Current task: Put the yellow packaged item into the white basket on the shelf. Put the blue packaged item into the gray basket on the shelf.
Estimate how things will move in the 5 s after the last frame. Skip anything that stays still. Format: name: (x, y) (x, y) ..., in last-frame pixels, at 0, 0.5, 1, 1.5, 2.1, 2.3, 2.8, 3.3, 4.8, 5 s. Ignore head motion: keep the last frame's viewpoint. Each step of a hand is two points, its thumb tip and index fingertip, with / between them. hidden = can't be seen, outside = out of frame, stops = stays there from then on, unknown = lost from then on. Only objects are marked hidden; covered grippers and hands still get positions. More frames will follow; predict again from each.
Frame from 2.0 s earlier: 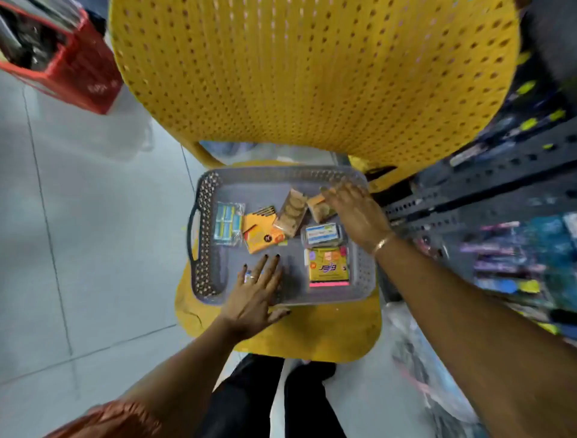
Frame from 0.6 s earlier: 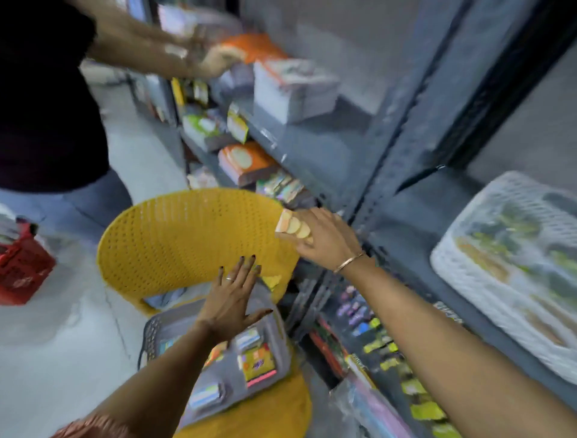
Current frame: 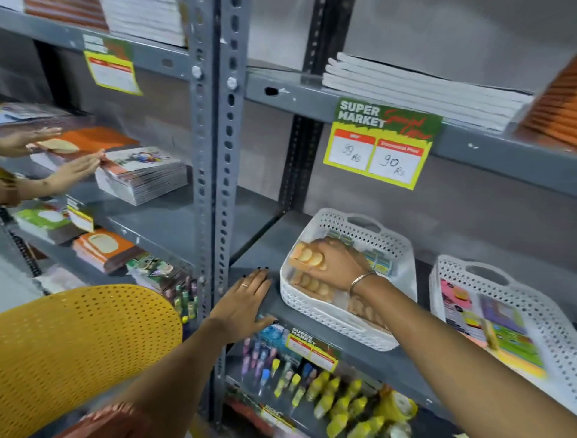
yellowish-tan packaged box with round pieces: (308, 256) (308, 276) (309, 274) stops
small clear case with blue-white label: outside outside outside outside outside outside outside (180, 391) outside outside
left hand: (277, 317)/(266, 281) (280, 317)/(269, 286) (281, 314)/(271, 277) (171, 437)/(151, 406) outside outside outside outside outside outside
right hand: (299, 267)/(310, 248) (310, 286)/(309, 261) (310, 289)/(311, 255) (205, 314)/(206, 292) outside/(140, 437) outside outside/(140, 434) (189, 400)/(189, 370) outside outside

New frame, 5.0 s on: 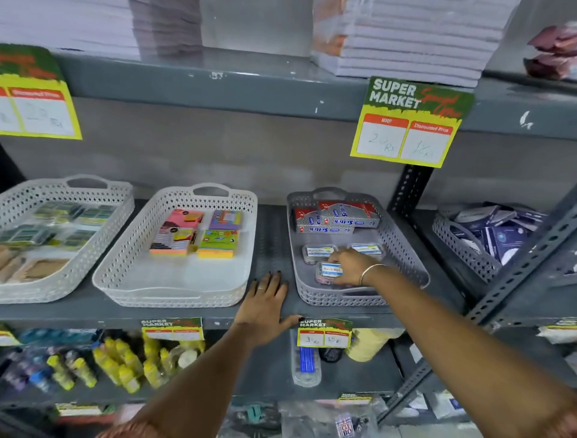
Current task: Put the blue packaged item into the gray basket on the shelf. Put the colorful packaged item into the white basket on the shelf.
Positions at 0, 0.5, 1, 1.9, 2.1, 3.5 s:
left hand: (303, 315)/(286, 277) (301, 313)/(285, 277) (300, 311)/(286, 274) (24, 296)/(2, 272) outside outside
right hand: (330, 281)/(330, 265) (329, 281)/(325, 264) (330, 283)/(324, 263) (49, 235)/(58, 228) outside outside

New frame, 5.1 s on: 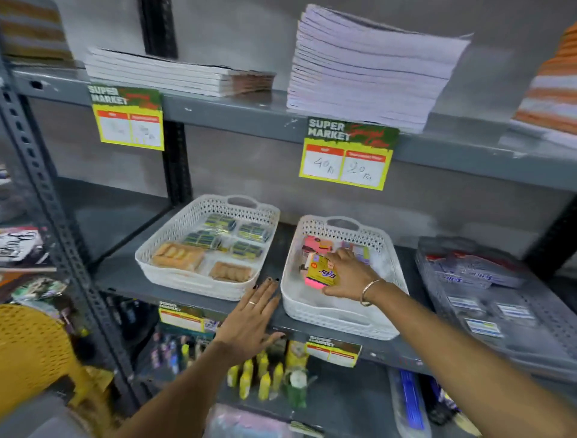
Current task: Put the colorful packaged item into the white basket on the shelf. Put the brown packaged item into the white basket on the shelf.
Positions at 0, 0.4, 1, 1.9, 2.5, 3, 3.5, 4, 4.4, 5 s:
colorful yellow and pink sticky-note pack: (320, 271) (317, 292) (310, 293) hidden hidden hidden hidden hidden hidden hidden
brown packaged box with round pieces: hidden hidden hidden outside outside outside outside outside (104, 241) (217, 260)
left hand: (285, 332)/(271, 306) (285, 326)/(274, 296) (283, 326)/(276, 296) outside/(35, 425) outside outside outside (7, 383)/outside (104, 310)/(100, 297) (150, 295)/(147, 273)
right hand: (323, 293)/(327, 256) (319, 305)/(320, 278) (312, 302)/(312, 276) (46, 343)/(50, 318) outside outside outside (3, 326)/(18, 300) (118, 252)/(127, 232) (214, 273)/(231, 256)

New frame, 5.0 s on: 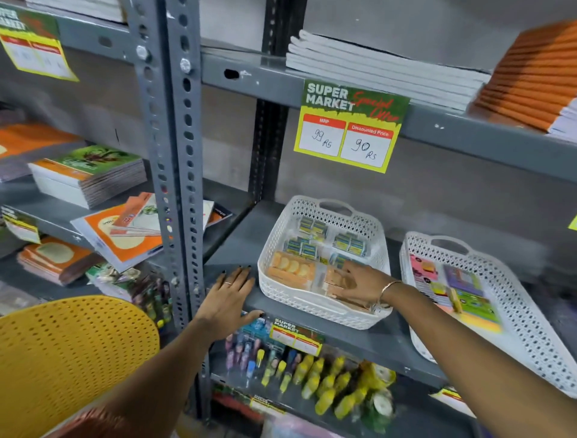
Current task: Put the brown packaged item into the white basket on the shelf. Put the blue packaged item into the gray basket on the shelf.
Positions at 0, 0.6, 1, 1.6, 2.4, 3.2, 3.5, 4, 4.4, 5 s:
small clear case with blue-white label: outside outside outside outside outside (340, 359) (550, 359) outside outside outside
left hand: (262, 309)/(248, 280) (260, 310)/(248, 275) (179, 378)/(161, 352) outside outside outside/(271, 390) (492, 419)/(444, 355) outside outside/(557, 392) outside/(562, 393)
right hand: (333, 294)/(343, 274) (332, 283)/(332, 256) (190, 286)/(191, 260) outside outside (353, 375)/(343, 332) (545, 377)/(528, 332) outside outside outside

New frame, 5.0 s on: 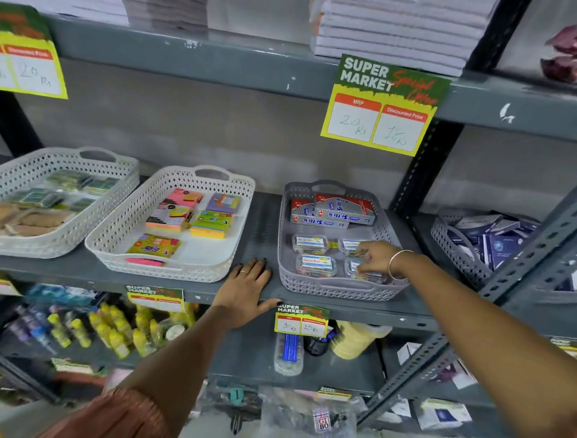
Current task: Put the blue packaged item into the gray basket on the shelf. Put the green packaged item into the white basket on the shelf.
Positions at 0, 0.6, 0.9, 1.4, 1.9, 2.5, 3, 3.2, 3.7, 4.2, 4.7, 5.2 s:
clear packet with green-blue striped items: outside outside outside outside outside outside outside outside outside outside (68, 194) (70, 201)
left hand: (279, 298)/(265, 275) (232, 307)/(226, 266) (47, 287)/(24, 244) outside outside outside outside outside outside outside outside outside
right hand: (356, 268)/(356, 252) (242, 212)/(247, 196) (94, 207)/(100, 188) outside outside outside outside outside outside outside (71, 208)/(90, 189) (72, 215)/(93, 194)

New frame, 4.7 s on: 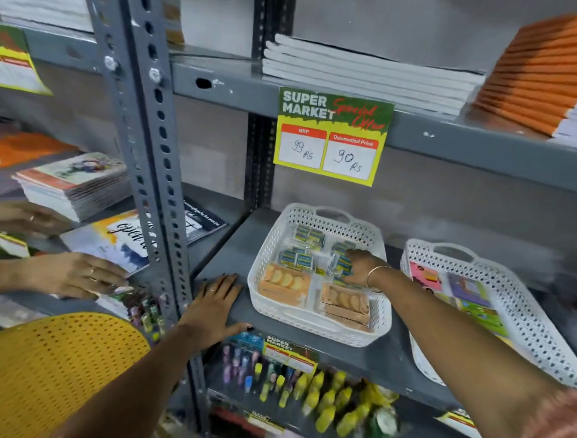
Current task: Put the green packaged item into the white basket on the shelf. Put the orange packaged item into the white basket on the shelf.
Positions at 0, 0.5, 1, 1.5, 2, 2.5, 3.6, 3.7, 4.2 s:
orange sticky-note pack: outside outside outside outside outside outside (220, 287) (253, 273) (359, 277)
left hand: (252, 322)/(237, 284) (252, 322)/(235, 290) (197, 377)/(182, 342) outside outside outside (206, 358)/(187, 327) (235, 344)/(216, 313) (258, 327)/(234, 301)
right hand: (339, 279)/(345, 256) (335, 284)/(341, 260) (220, 271)/(226, 253) outside outside outside (226, 311)/(232, 273) (264, 295)/(270, 259) (362, 296)/(369, 267)

